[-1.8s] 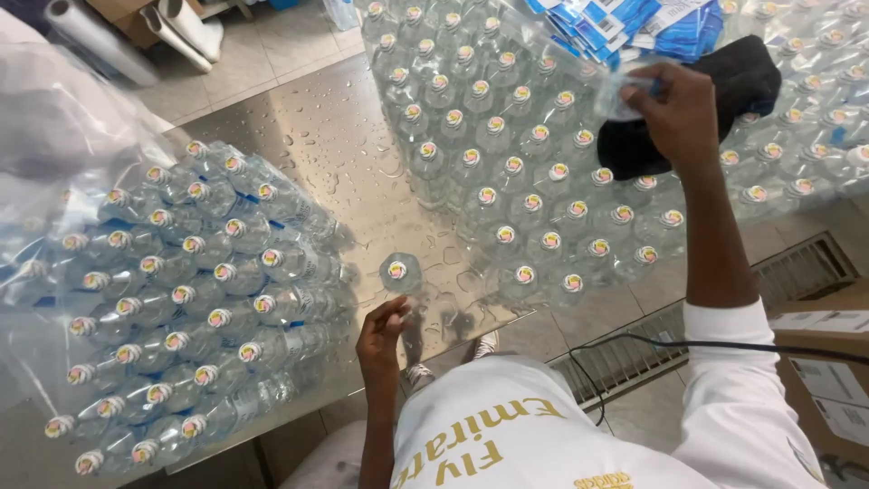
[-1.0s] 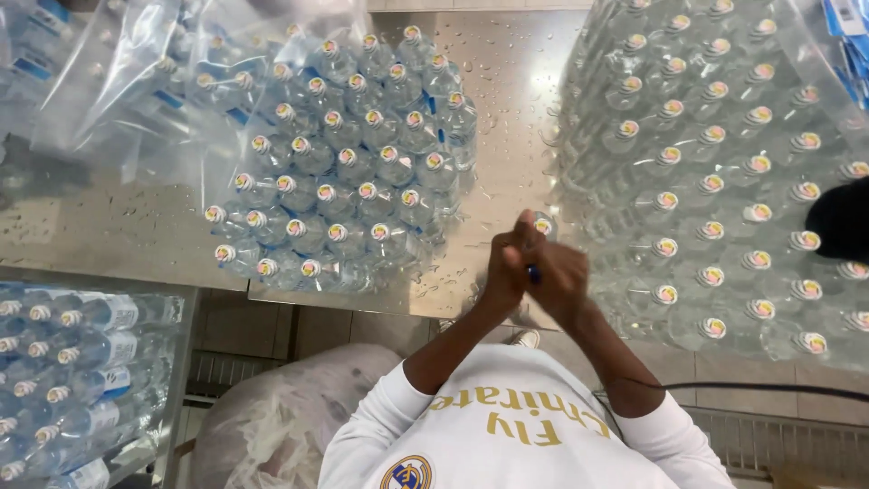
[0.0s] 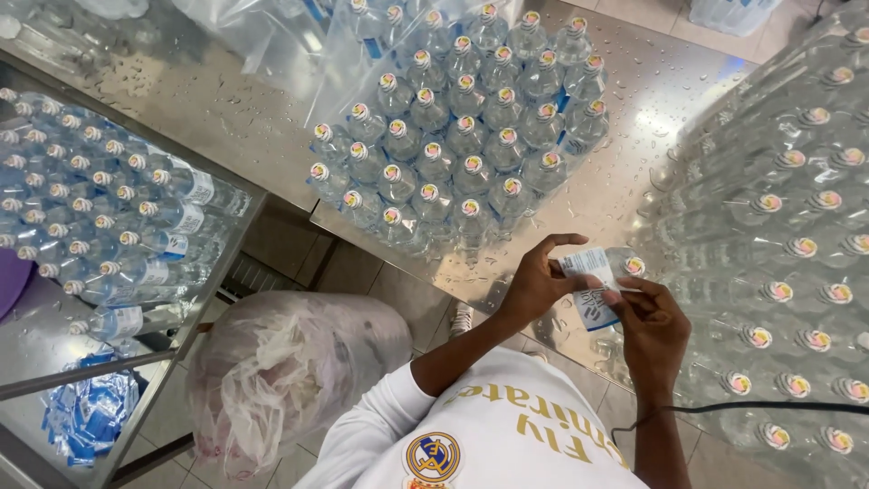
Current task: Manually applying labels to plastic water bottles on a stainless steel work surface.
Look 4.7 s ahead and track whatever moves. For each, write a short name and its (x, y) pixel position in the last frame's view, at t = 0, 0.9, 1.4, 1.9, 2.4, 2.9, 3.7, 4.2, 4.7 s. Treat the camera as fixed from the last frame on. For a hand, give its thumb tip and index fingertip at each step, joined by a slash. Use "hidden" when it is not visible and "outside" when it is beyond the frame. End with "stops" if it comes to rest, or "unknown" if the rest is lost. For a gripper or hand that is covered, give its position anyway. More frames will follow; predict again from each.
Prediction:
blue and white label sleeve: (591, 285) (602, 289) (593, 300) (616, 303) (596, 308) (634, 253) (633, 269) stops
left hand: (597, 285)/(583, 240) (611, 293)/(590, 284) (591, 295)/(587, 272) (594, 282)/(598, 286) (595, 272)/(596, 264) (656, 278)/(652, 240) (659, 249)/(666, 240) (639, 258)/(647, 244) (619, 255)/(637, 241)
right hand: (607, 294)/(623, 279) (610, 301)/(639, 275) (602, 304)/(619, 302) (631, 309)/(630, 312) (637, 319)/(612, 320) (636, 292)/(626, 297) (649, 265)/(658, 259) (611, 300)/(627, 291) (607, 298)/(618, 292)

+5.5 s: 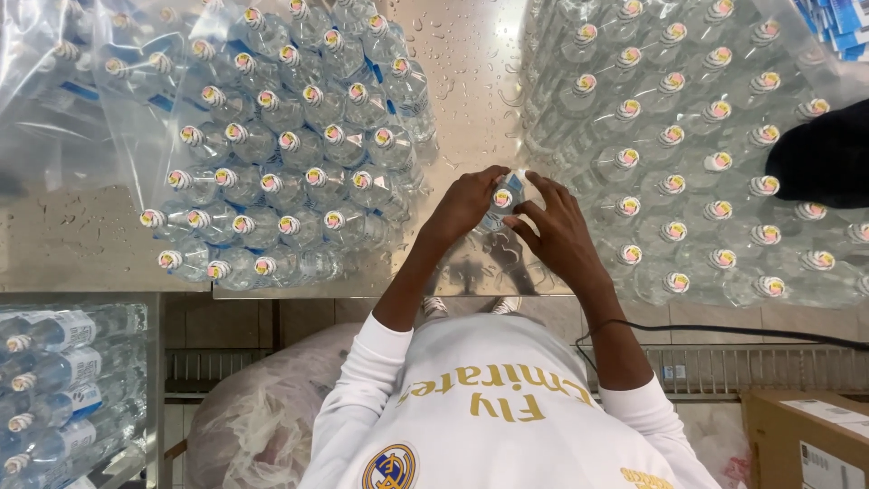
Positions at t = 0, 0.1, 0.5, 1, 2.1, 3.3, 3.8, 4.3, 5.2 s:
left hand: (496, 182)/(512, 176) (496, 179)/(511, 174) (490, 186)/(500, 169) (481, 198)/(490, 179) (485, 186)/(495, 172) (473, 202)/(483, 187) (472, 209)/(480, 189) (472, 211)/(479, 190) (483, 207)/(488, 183)
right hand: (507, 222)/(517, 213) (509, 221)/(519, 211) (513, 227)/(521, 220) (523, 223)/(523, 197) (500, 206)/(509, 186) (513, 208)/(532, 209) (514, 174)/(526, 177) (482, 177)/(502, 187) (499, 236)/(508, 236)

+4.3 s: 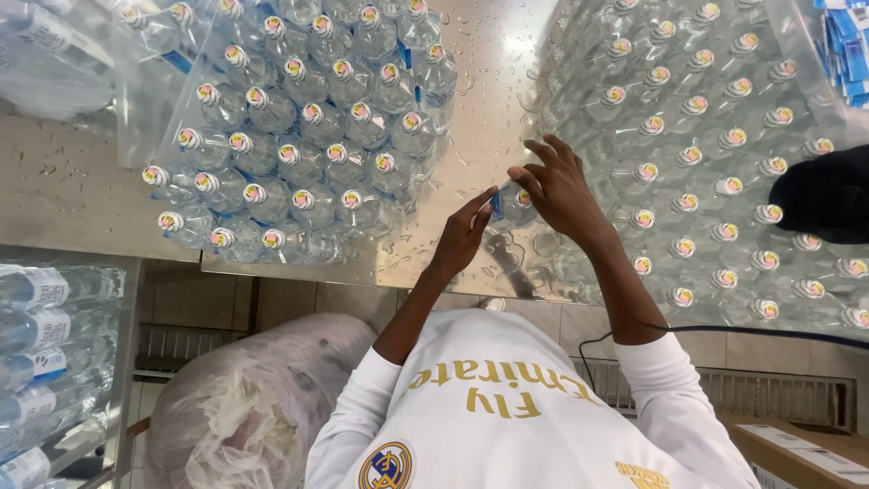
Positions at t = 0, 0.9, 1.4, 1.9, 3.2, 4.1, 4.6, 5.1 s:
clear plastic water bottle: (516, 205) (520, 208) (521, 208) (523, 208) (527, 224) (520, 229) stops
blue and white label sleeve: (511, 204) (518, 207) (520, 207) (522, 205) (525, 216) (521, 223) stops
left hand: (489, 206)/(497, 187) (503, 203)/(509, 180) (505, 207)/(508, 184) (505, 200)/(511, 173) (505, 204)/(509, 187) (486, 228)/(494, 224) (486, 232)/(490, 224) (489, 236)/(493, 236)
right hand: (508, 173)/(522, 186) (516, 234)/(523, 235) (532, 206)/(551, 208) (541, 193)/(539, 183) (557, 228)/(552, 216) (547, 236)/(544, 228) (544, 244)/(536, 242) (536, 250)/(527, 250)

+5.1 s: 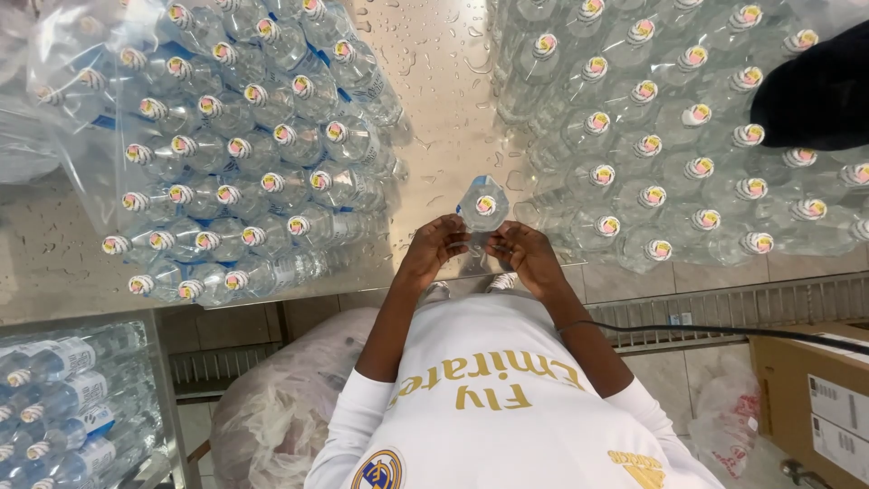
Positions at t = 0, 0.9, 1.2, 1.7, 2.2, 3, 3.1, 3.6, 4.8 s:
left hand: (455, 223)/(461, 220) (457, 224)/(465, 221) (459, 224)/(465, 221) (456, 220)/(462, 219) (459, 201)/(461, 200) (460, 195)/(464, 201) (460, 195)/(464, 202) (465, 192)/(466, 197) (450, 227)/(455, 219)
right hand: (505, 227)/(498, 228) (500, 231)/(497, 233) (502, 229)/(503, 231) (513, 212)/(505, 213) (509, 210)/(504, 211) (505, 212)/(501, 215) (505, 213)/(501, 216) (505, 215)/(499, 216) (497, 234)/(491, 232)

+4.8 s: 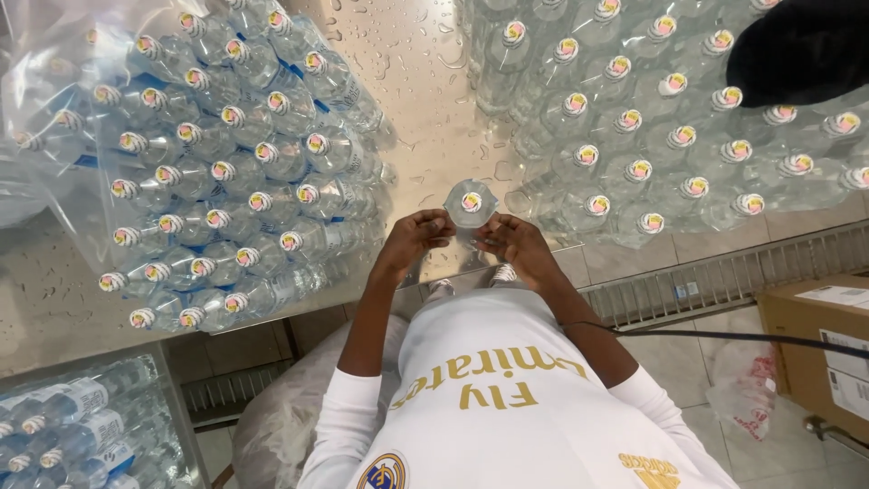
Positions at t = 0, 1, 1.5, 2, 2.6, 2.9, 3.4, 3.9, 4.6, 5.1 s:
clear plastic water bottle: (470, 206) (472, 207) (470, 206) (472, 206) (471, 206) (467, 206) (466, 206) (467, 206) (437, 190) (442, 177)
blue and white label sleeve: (470, 208) (472, 208) (470, 208) (471, 208) (470, 206) (467, 207) (466, 207) (466, 207) (429, 166) (440, 176)
left hand: (443, 222)/(447, 213) (442, 214)/(444, 205) (445, 208)/(451, 211) (449, 192)/(453, 198) (453, 189)/(458, 191) (451, 190)/(457, 190) (443, 207)/(443, 194) (433, 196)/(442, 195) (400, 163)/(404, 166) (448, 206)/(413, 163)
right hand: (491, 224)/(485, 222) (487, 226)/(484, 226) (493, 224)/(493, 216) (497, 205)/(493, 206) (495, 210)/(490, 215) (495, 215)/(499, 205) (467, 232)/(486, 183) (446, 230)/(468, 188) (432, 235)/(435, 216) (433, 222)/(459, 185)

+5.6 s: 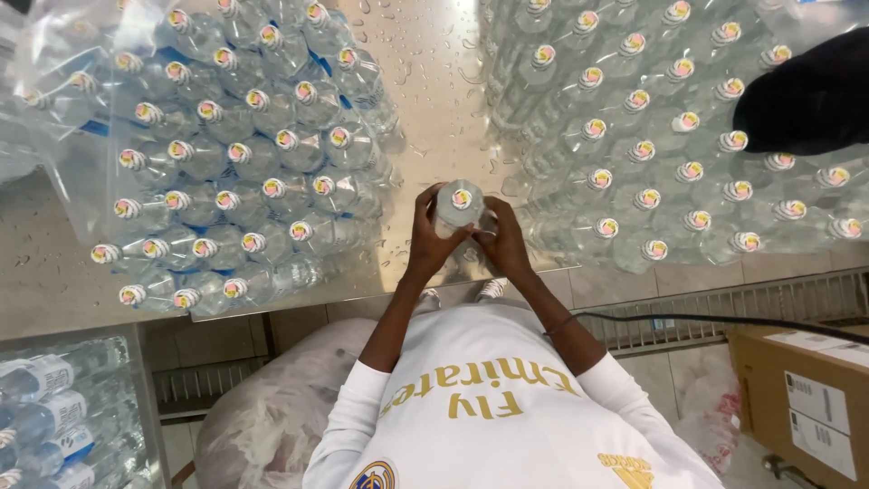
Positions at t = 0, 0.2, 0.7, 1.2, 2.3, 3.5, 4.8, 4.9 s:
clear plastic water bottle: (458, 208) (460, 208) (457, 207) (457, 207) (457, 208) (457, 207) (455, 204) (450, 191)
blue and white label sleeve: (456, 212) (460, 210) (457, 209) (457, 209) (457, 212) (457, 209) (453, 205) (449, 192)
left hand: (475, 229)/(440, 185) (477, 228)/(441, 183) (474, 226)/(437, 179) (476, 227)/(437, 179) (469, 231)/(443, 185) (464, 232)/(441, 179) (422, 191)/(431, 190) (409, 183)/(416, 182)
right hand: (472, 231)/(486, 198) (494, 221)/(483, 218) (484, 212)/(475, 219) (481, 213)/(478, 217) (481, 223)/(477, 218) (475, 220)/(479, 211) (440, 230)/(466, 195) (438, 215)/(464, 179)

